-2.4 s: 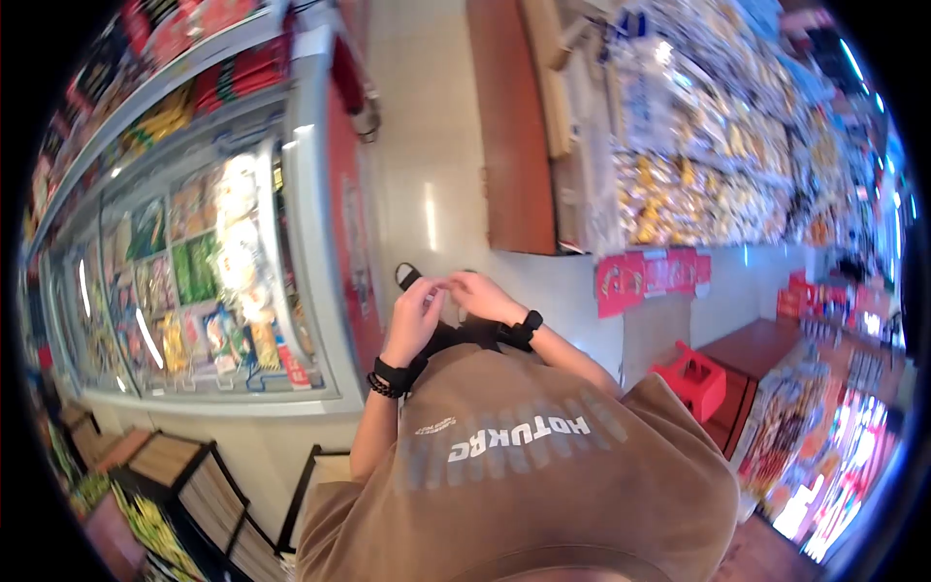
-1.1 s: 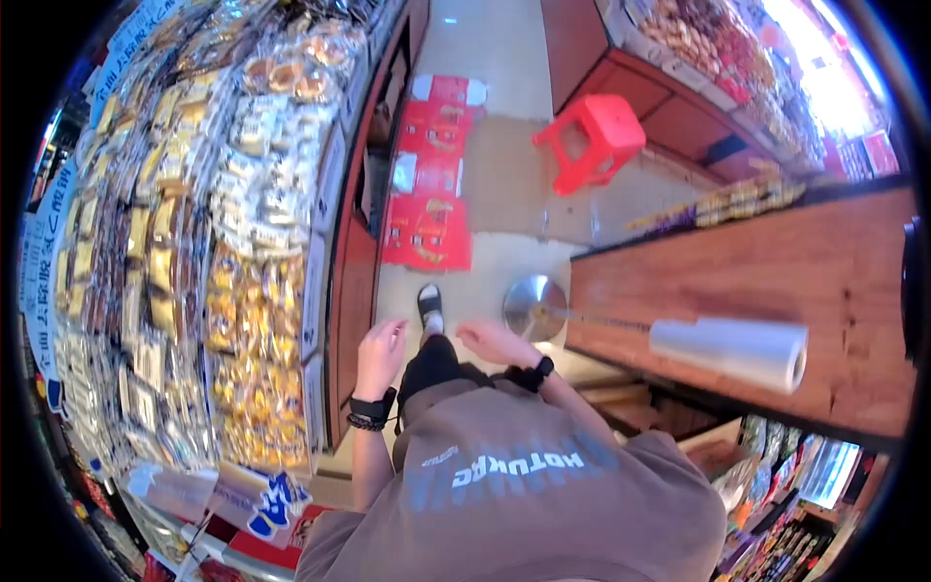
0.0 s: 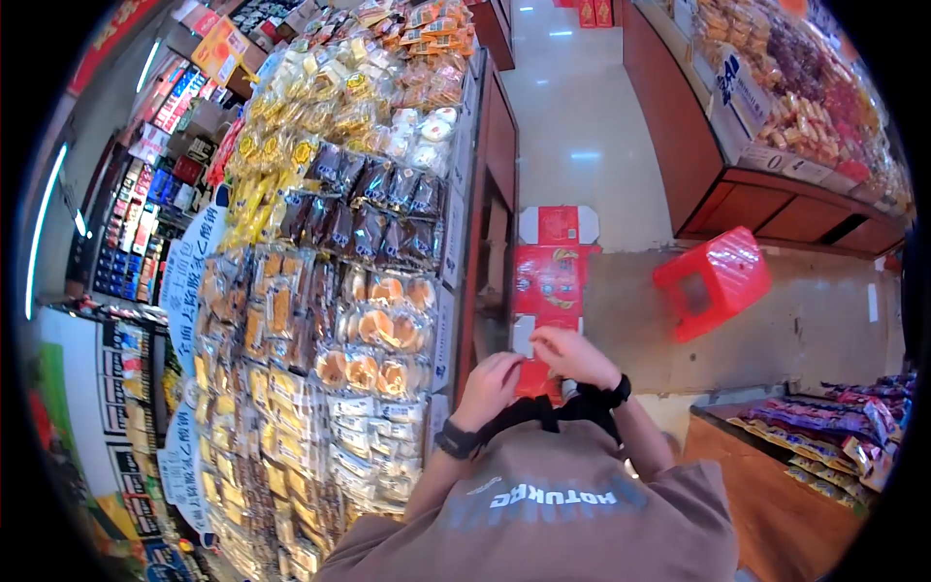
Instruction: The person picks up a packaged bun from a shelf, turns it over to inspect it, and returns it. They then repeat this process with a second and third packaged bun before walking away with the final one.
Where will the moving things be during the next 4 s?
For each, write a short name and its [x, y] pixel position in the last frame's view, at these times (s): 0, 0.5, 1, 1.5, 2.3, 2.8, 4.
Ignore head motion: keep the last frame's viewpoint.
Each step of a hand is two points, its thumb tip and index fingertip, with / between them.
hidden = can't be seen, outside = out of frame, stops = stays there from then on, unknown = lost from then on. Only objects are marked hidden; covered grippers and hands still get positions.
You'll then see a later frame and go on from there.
round white bun in clear wrapper: [435, 129] [435, 129] [435, 129] [435, 129] [443, 122] [489, 167] [540, 454]
left hand: [517, 365]/[519, 355] [530, 261]/[533, 255] [460, 140]/[455, 132] [440, 132]/[428, 127] [441, 121]/[423, 130] [488, 166]/[472, 186] [560, 481]/[561, 467]
right hand: [538, 344]/[534, 336] [548, 263]/[543, 256] [493, 143]/[492, 144] [449, 114]/[447, 112] [443, 113]/[444, 119] [470, 164]/[479, 173] [512, 462]/[524, 448]

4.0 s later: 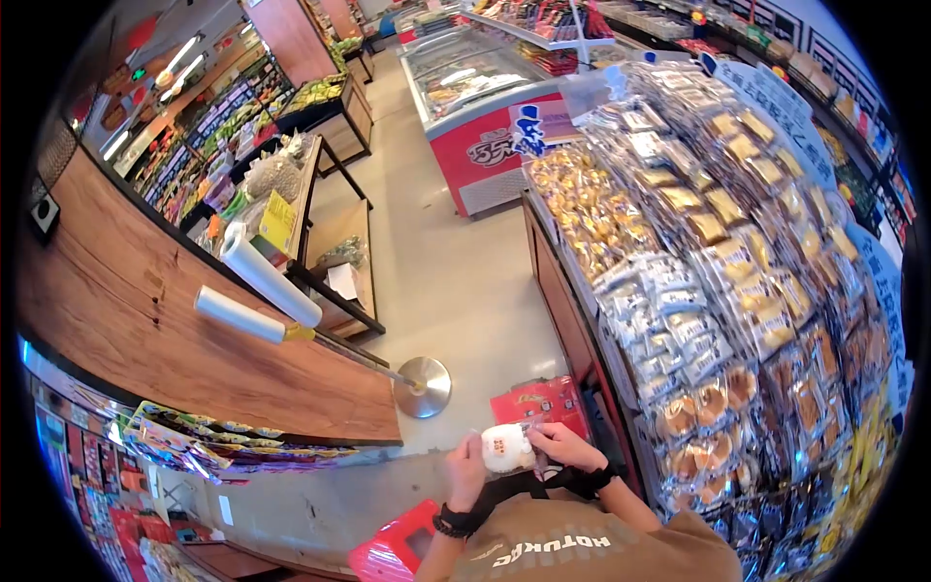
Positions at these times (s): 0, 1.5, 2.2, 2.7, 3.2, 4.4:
round white bun in clear wrapper: [506, 448] [404, 170] [448, 114] [482, 71] [494, 68] [492, 63]
left hand: [476, 433]/[482, 441] [394, 189]/[393, 188] [435, 119]/[436, 117] [471, 72]/[473, 70] [483, 71]/[484, 71] [485, 102]/[489, 104]
right hand: [528, 431]/[524, 443] [417, 166]/[420, 173] [464, 120]/[464, 124] [494, 79]/[494, 82] [505, 76]/[504, 79] [497, 111]/[496, 114]

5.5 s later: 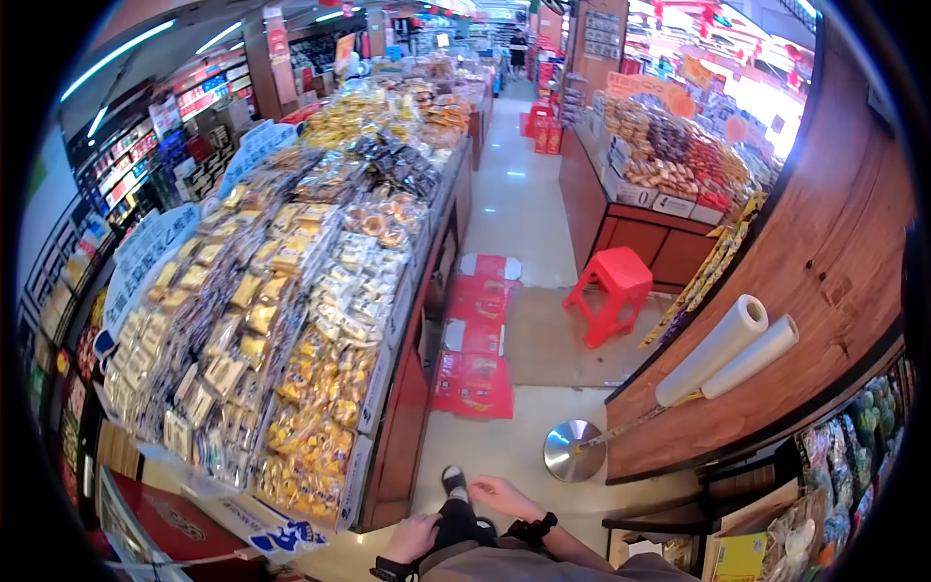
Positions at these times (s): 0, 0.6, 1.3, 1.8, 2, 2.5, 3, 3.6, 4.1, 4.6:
round white bun in clear wrapper: hidden hidden [442, 155] [442, 155] [442, 155] [442, 155] [442, 155] [442, 155] [445, 149] [462, 161]
left hand: [437, 523]/[437, 513] [437, 393]/[440, 388] [469, 269]/[471, 267] [484, 212]/[485, 209] [483, 210]/[486, 208] [464, 164]/[463, 164] [451, 147]/[450, 145] [440, 154]/[433, 154] [438, 153]/[432, 152] [467, 170]/[459, 172]
right hand: [472, 487]/[466, 485] [503, 356]/[503, 358] [493, 263]/[491, 266] [488, 208]/[486, 209] [491, 200]/[487, 203] [474, 166]/[473, 169] [460, 150]/[458, 150] [451, 148]/[451, 150] [449, 140]/[449, 143] [459, 145]/[458, 148]

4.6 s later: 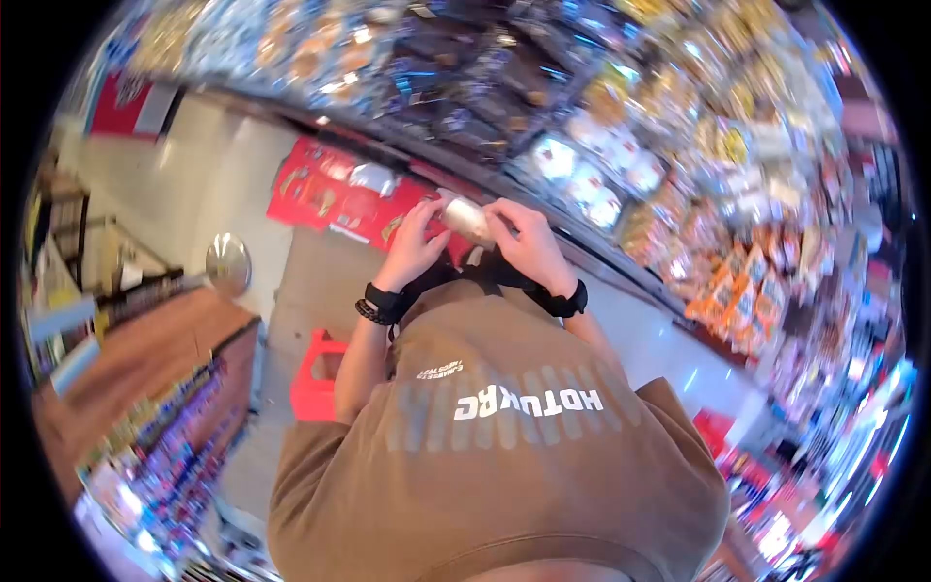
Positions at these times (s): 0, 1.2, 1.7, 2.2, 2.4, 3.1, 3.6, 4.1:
round white bun in clear wrapper: [465, 220] [191, 273] [169, 247] [114, 198] [106, 188] [87, 149] [91, 127] [88, 93]
left hand: [448, 228]/[445, 203] [183, 284]/[168, 282] [161, 250]/[152, 251] [108, 204]/[103, 200] [98, 192]/[94, 188] [76, 157]/[76, 159] [82, 136]/[84, 134] unknown
right hand: [491, 215]/[490, 211] [177, 251]/[187, 252] [161, 230]/[164, 224] [105, 184]/[111, 184] [102, 174]/[106, 174] [87, 132]/[90, 136] [91, 112]/[93, 115] [90, 84]/[91, 86]

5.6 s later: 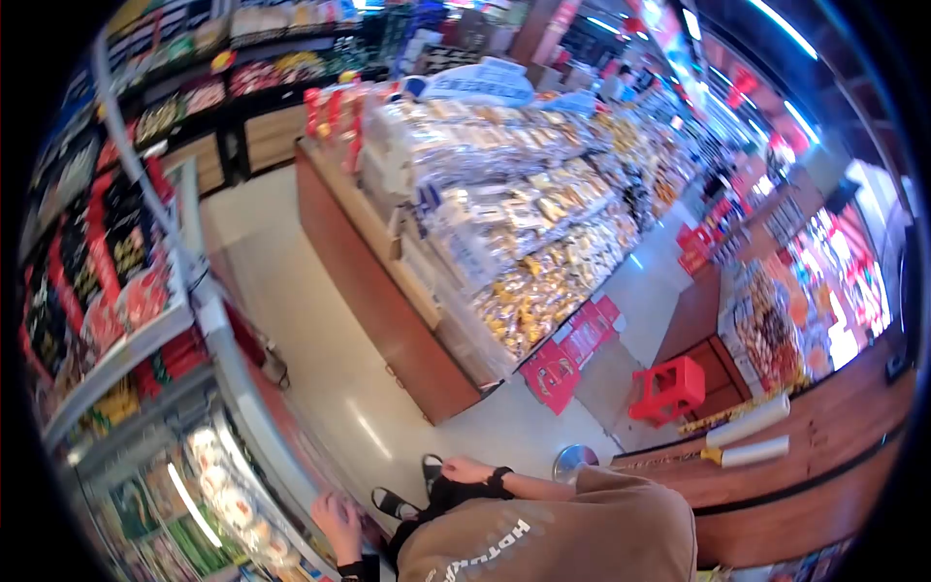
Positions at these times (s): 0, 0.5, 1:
right hand: [443, 469]/[445, 471] [519, 522]/[513, 516] [561, 524]/[554, 522]

